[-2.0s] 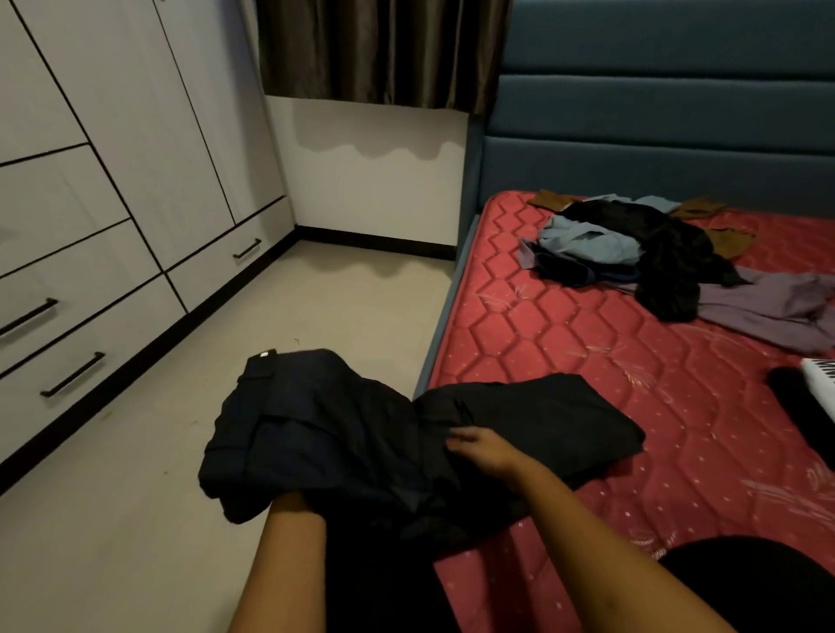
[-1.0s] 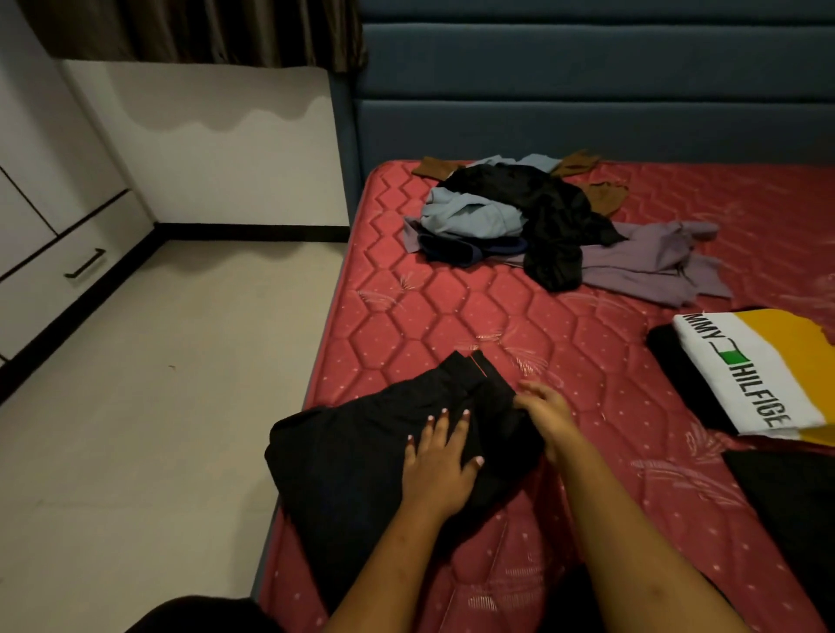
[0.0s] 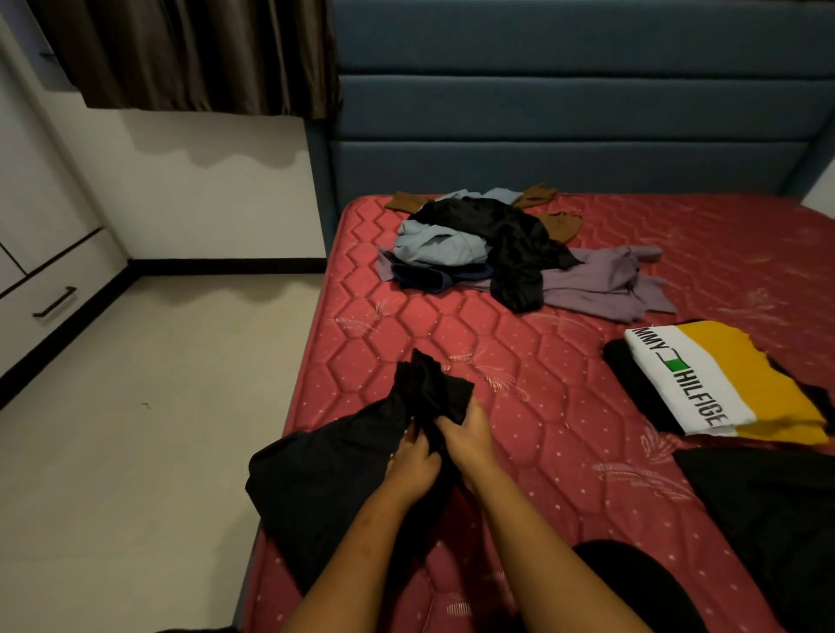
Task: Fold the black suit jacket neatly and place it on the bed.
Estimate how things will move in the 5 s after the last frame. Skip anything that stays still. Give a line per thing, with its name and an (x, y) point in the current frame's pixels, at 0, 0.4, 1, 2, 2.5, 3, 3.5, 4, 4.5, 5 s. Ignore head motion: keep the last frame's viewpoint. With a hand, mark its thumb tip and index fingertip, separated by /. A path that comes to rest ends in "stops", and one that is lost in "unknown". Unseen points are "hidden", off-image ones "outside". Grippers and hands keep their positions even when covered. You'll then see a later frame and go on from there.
black suit trousers: (359, 470) (365, 402) (456, 377) (542, 437) (545, 426) (549, 444) (553, 437) stops
right hand: (432, 421)/(445, 392) (356, 409)/(360, 311) (459, 281)/(442, 216) (621, 445)/(659, 461) (657, 423)/(677, 395) (643, 452)/(685, 391) (559, 448)/(563, 398) (555, 444)/(560, 402) (590, 439)/(614, 391) (634, 445)/(695, 481)

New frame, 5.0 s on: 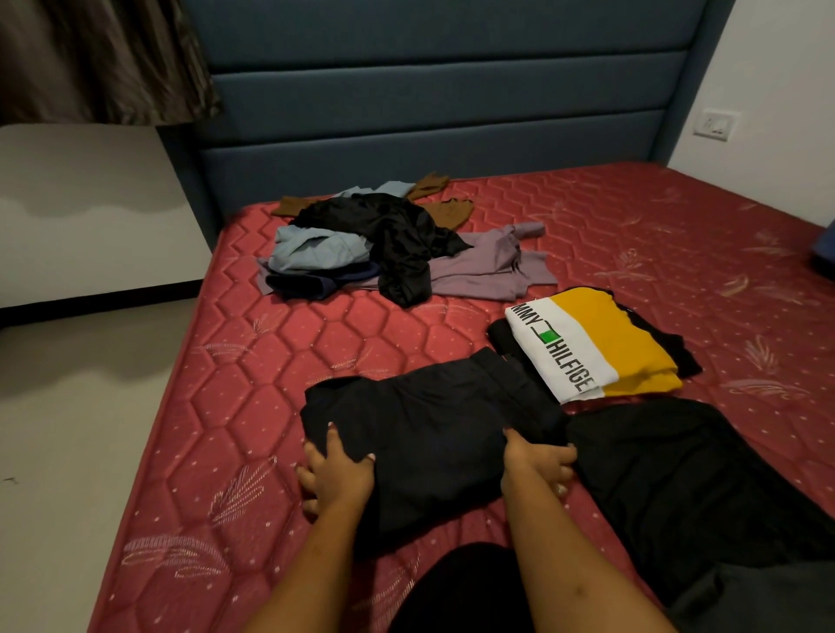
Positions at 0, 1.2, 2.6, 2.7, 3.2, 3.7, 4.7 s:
black suit trousers: (428, 439) (512, 379) (679, 476) (678, 475) (687, 469) outside outside
left hand: (372, 452)/(330, 422) (457, 409)/(429, 366) (613, 549)/(615, 513) (618, 555)/(610, 513) (649, 544)/(637, 501) outside outside/(805, 614)
right hand: (507, 427)/(567, 450) (581, 352)/(599, 325) (787, 472)/(833, 483) (787, 472)/outside (755, 486)/outside outside outside

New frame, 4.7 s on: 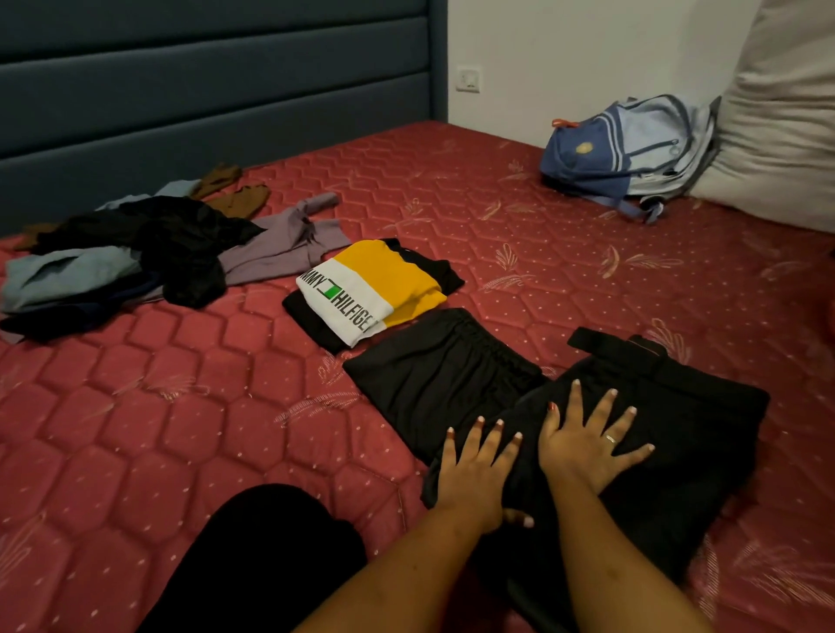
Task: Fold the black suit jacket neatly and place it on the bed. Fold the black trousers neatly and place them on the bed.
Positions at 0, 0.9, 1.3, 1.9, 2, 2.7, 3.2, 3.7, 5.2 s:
black drawstring trousers: (176, 241) (176, 241) (176, 241) (111, 236) (74, 240) outside (91, 438) (120, 415) (106, 488)
left hand: (529, 515)/(515, 428) (149, 387)/(92, 348) (52, 391)/(2, 370) (71, 370)/(68, 362) (33, 356)/(65, 358) outside outside outside outside
right hand: (554, 408)/(580, 386) (178, 338)/(186, 299) (154, 318)/(149, 297) (127, 333)/(98, 336) (86, 348)/(57, 351) outside (73, 478)/(109, 456) (27, 502)/(5, 496) (92, 492)/(96, 483)

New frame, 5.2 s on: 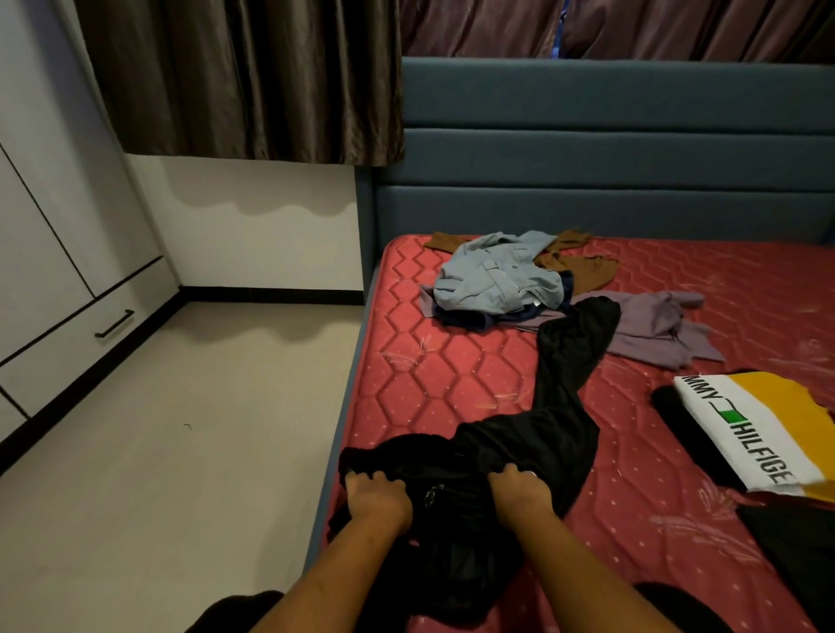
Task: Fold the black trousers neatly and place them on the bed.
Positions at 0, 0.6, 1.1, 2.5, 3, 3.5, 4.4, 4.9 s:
black drawstring trousers: (489, 476) (488, 216) (470, 454) (461, 436) (472, 450) (471, 449) (464, 454) (545, 433)
left hand: (400, 509)/(386, 478) (417, 187)/(376, 152) (424, 545)/(413, 507) (425, 415)/(426, 423) (469, 406)/(461, 361) (455, 399)/(464, 378) (466, 378)/(483, 380) (546, 367)/(519, 344)
right hand: (505, 483)/(496, 472) (643, 185)/(675, 168) (579, 512)/(567, 503) (563, 436)/(521, 418) (462, 385)/(485, 345) (460, 397)/(450, 386) (469, 419)/(472, 355) (553, 363)/(532, 326)

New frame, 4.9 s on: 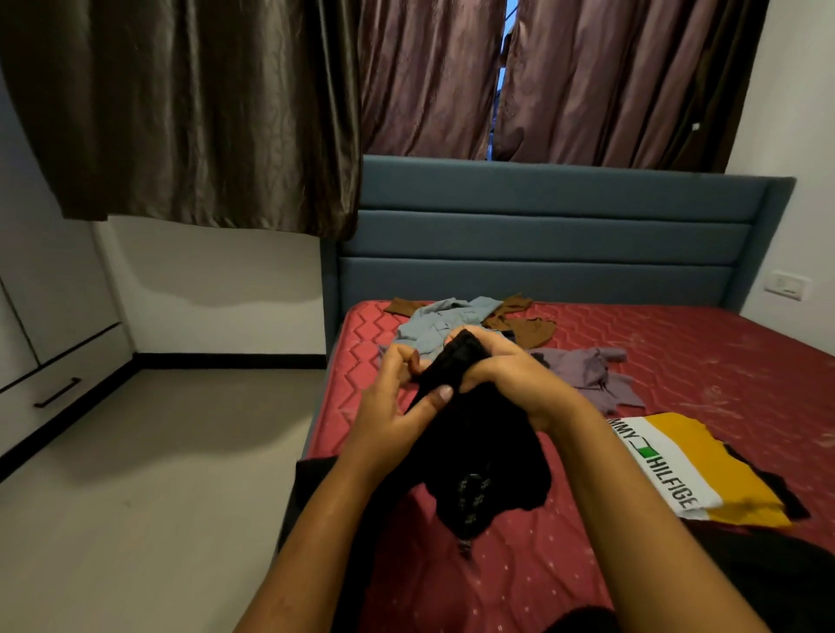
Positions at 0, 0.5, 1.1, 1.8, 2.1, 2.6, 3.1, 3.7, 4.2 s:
black drawstring trousers: (463, 450) (514, 412) (462, 352) (439, 532) (445, 455) (473, 328) (466, 492) (470, 489) (494, 490)
left hand: (452, 389)/(432, 373) (500, 427)/(489, 379) (386, 294)/(377, 298) (377, 558)/(377, 549) (382, 399)/(381, 403) (387, 330)/(399, 327) (370, 520)/(378, 507) (415, 491)/(416, 496) (439, 475)/(442, 471)
right hand: (460, 389)/(444, 361) (522, 285)/(504, 269) (627, 270)/(593, 251) (619, 585)/(606, 572) (582, 432)/(576, 422) (613, 387)/(604, 367) (608, 529)/(607, 538) (606, 536)/(618, 496) (455, 501)/(443, 453)

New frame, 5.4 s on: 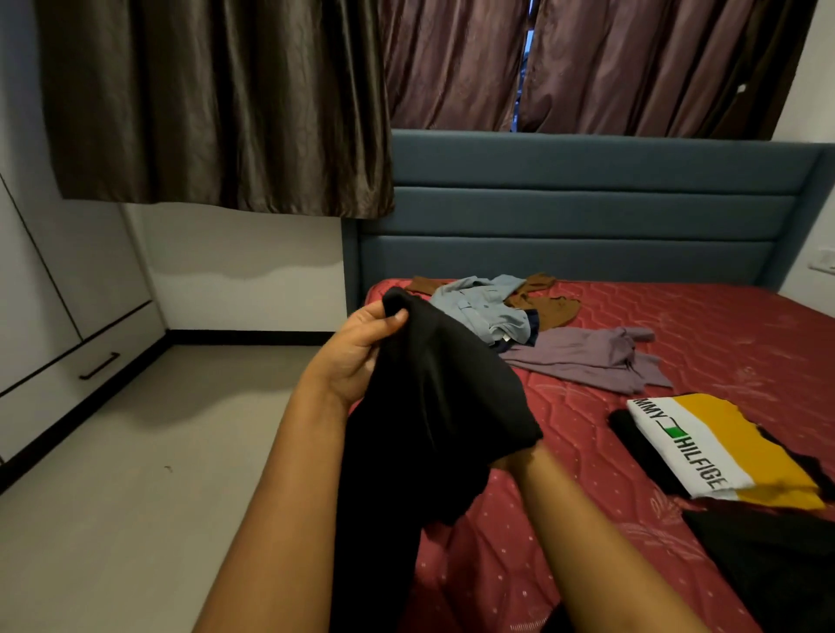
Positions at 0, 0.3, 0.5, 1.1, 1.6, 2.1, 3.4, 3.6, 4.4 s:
black drawstring trousers: (417, 431) (420, 456) (431, 469) (428, 475) (430, 460) (421, 495) (432, 426) (460, 408) (463, 405)
left hand: (409, 319)/(424, 310) (386, 374)/(391, 355) (400, 412)/(427, 383) (411, 345)/(414, 343) (410, 306)/(413, 307) (434, 338)/(431, 334) (370, 251)/(367, 260) (378, 246)/(382, 242) (427, 248)/(430, 216)
right hand: (470, 439)/(450, 439) (483, 346)/(476, 322) (502, 339)/(489, 338) (504, 342)/(467, 357) (505, 384)/(506, 369) (464, 387)/(444, 418) (516, 232)/(515, 248) (532, 217)/(534, 203) (525, 247)/(511, 215)

